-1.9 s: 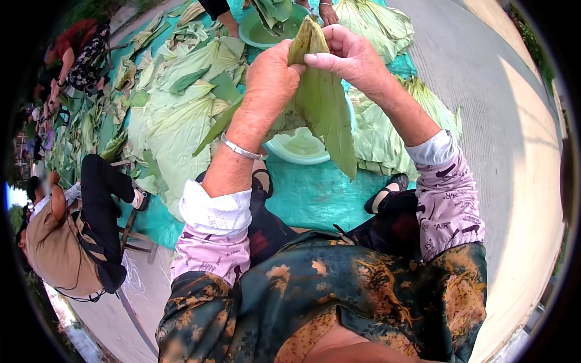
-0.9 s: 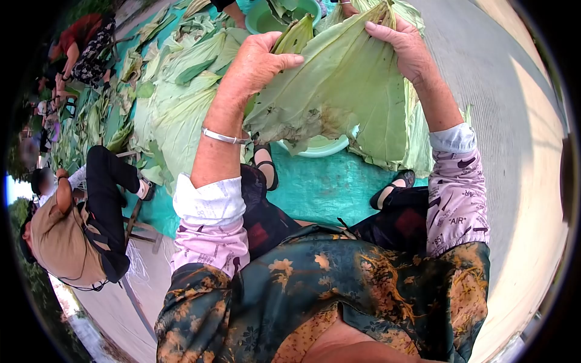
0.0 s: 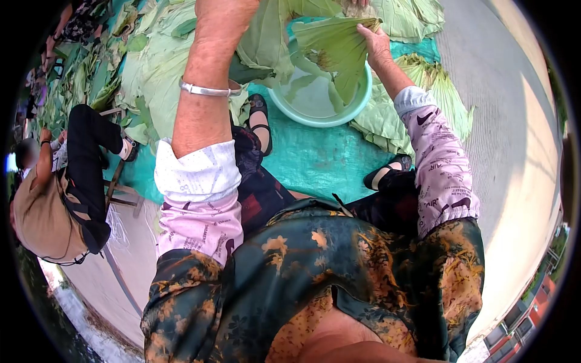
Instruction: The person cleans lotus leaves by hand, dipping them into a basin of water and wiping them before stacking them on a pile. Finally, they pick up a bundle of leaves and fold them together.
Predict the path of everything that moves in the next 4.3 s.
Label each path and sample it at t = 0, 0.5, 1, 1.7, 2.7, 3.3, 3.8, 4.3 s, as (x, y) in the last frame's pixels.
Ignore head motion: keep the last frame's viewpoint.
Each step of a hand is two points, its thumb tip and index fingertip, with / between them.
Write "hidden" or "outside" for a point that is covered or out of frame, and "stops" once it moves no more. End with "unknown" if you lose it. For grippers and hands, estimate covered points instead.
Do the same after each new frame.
lotus leaf with a dark stain: (338, 50) (318, 70) (327, 76) (327, 64) (357, 68) (346, 75) (335, 84) (322, 94)
green folded lotus leaf: (263, 41) (257, 33) (243, 36) (234, 41) (224, 48) (224, 48) (230, 52) (235, 55)
right hand: (358, 25)/(358, 23) (336, 79)/(334, 75) (335, 92)/(332, 87) (347, 44)/(346, 43) (397, 54)/(401, 54) (373, 51)/(377, 52) unknown

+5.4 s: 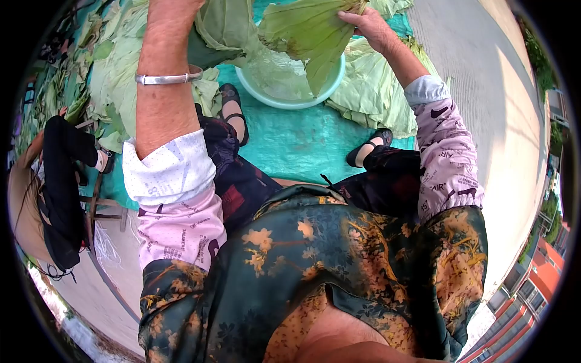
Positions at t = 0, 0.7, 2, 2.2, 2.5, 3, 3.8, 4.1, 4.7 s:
lotus leaf with a dark stain: (313, 34) (398, 53) (380, 80) (360, 79) stops
green folded lotus leaf: (224, 27) (241, 22) (238, 5) (236, 5) outside (272, 1) (280, 24) (316, 21) (328, 9)
lotus leaf with a wide grey-brown edge: hidden hidden outside outside outside (335, 3) (220, 31) (231, 4) (233, 64)
right hand: (341, 14)/(332, 10) (419, 30)/(413, 25) (394, 54)/(403, 48) (367, 66)/(387, 52) (366, 65)/(381, 49) outside outside outside outside

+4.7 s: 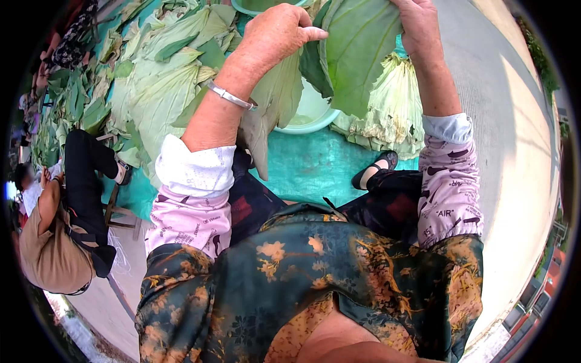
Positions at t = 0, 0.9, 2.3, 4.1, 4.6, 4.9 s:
green folded lotus leaf: (356, 50) (360, 77) (299, 81) hidden hidden hidden
lotus leaf with a wide grey-brown edge: (272, 100) (254, 95) (221, 83) hidden hidden hidden
left hand: (321, 36)/(305, 29) (289, 32)/(287, 29) (239, 9)/(236, 8) unknown
right hand: outside (401, 10)/(392, 2) (320, 87)/(318, 81) unknown

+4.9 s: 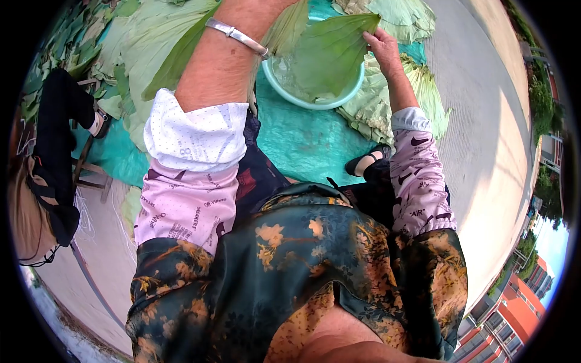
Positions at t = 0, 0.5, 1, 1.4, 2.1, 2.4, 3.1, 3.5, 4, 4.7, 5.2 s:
green folded lotus leaf: hidden (434, 71) (491, 136) (507, 140) (506, 152) (449, 74) stops
lotus leaf with a wide grey-brown edge: hidden (285, 30) (291, 39) (309, 38) (328, 33) (317, 20) (342, 29) (330, 43) (335, 51) (302, 19) (302, 21)

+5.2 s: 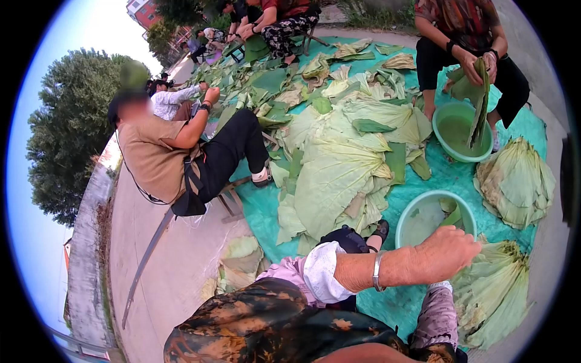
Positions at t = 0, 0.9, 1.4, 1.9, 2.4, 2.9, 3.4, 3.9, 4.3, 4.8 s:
lotus leaf with a wide grey-brown edge: (449, 216) (458, 218) (458, 216) (465, 264) (453, 228) (452, 228) (455, 234) (460, 236) (476, 255) (480, 285)
left hand: (463, 262)/(465, 254) (462, 270)/(464, 264) (461, 264)/(463, 260) (464, 258)/(467, 253) (468, 260)/(472, 253) (469, 263)/(472, 256) (468, 257)/(471, 252) (477, 243)/(477, 234) (475, 252)/(478, 241) (469, 259)/(473, 250)
right hand: (434, 239)/(440, 234) (439, 247)/(444, 241) (459, 252)/(463, 245) (476, 239)/(477, 234) (473, 234)/(473, 229) (476, 235)/(477, 230) (482, 242)/(483, 236) (488, 240)/(489, 233) (513, 264)/(513, 255) (512, 288)/(514, 284)

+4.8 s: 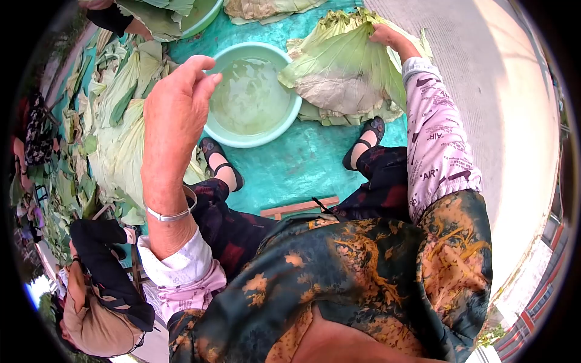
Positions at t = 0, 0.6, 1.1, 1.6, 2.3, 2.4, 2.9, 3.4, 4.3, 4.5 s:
bundle of pale green lotus leaves: (123, 154) (123, 154) (123, 154) (123, 154) (123, 154) (123, 154) (123, 154) (123, 154) (124, 193) (128, 200)
left hand: (215, 77)/(210, 66) (212, 85)/(208, 68) (206, 83)/(200, 67) (211, 81)/(205, 64) (215, 77)/(209, 62) (211, 72)/(206, 63) (151, 57)/(151, 56) (137, 202)/(138, 201) (186, 209)/(188, 210) (193, 220)/(193, 222)
right hand: (369, 38)/(367, 35) (361, 27)/(361, 14) (322, 89)/(312, 74) (319, 89)/(308, 74) (336, 59)/(339, 35) (340, 56)/(339, 34) (328, 62)/(325, 50) (313, 54)/(310, 45) (281, 66)/(276, 56) (281, 68)/(275, 59)

